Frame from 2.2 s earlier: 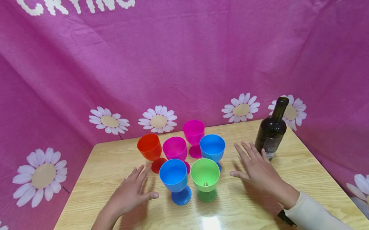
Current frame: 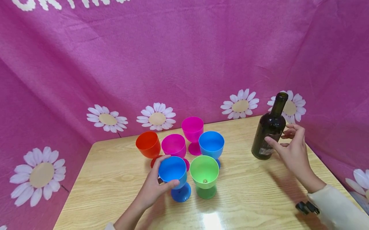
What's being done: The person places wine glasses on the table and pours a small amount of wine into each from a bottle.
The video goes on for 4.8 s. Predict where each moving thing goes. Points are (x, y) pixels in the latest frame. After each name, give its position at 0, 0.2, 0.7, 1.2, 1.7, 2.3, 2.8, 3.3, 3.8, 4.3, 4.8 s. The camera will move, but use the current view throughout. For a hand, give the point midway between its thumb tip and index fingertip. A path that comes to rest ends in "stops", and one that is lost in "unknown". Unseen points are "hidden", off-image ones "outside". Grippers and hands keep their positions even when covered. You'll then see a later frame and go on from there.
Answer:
dark green wine bottle: (270, 129) (270, 129) (270, 129) (270, 129) (270, 129) (267, 129) (262, 133) (254, 137) (245, 141) (238, 145) (236, 149)
right hand: (275, 131) (274, 128) (270, 125) (267, 126) (266, 125) (263, 126) (258, 131) (249, 134) (241, 140) (236, 144) (231, 147)

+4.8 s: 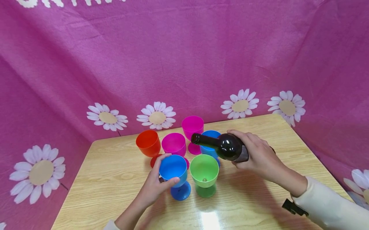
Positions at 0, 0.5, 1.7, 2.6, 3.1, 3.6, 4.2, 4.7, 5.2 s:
right hand: (231, 146) (227, 148) (225, 147) (224, 146) stops

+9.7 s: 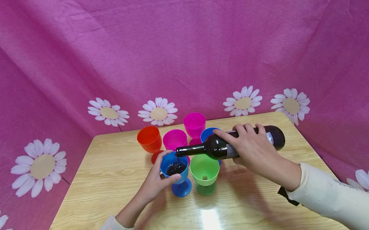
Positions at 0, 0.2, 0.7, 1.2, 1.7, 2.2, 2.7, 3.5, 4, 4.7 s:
dark green wine bottle: (234, 144) (233, 145) (234, 146) (234, 145) (235, 143) (238, 144) (246, 144) (251, 145) (254, 146) (254, 147)
right hand: (223, 143) (223, 144) (225, 144) (229, 143) (233, 142) (236, 143) (242, 141) (248, 141) stops

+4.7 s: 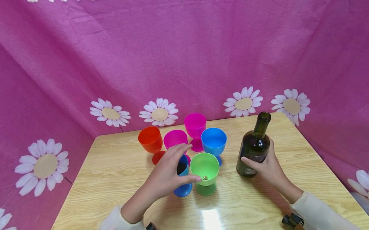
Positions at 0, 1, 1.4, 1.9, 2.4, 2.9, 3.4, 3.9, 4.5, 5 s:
dark green wine bottle: (254, 147) (254, 147) (252, 148) (250, 151) (248, 157) (253, 160) (259, 158) (261, 156) (262, 155) (263, 151)
left hand: (199, 159) (207, 164) (206, 164) unknown
right hand: (251, 143) (250, 142) (249, 144) (246, 148) (245, 154) (246, 158) (250, 157) (250, 155) (250, 155) (251, 152)

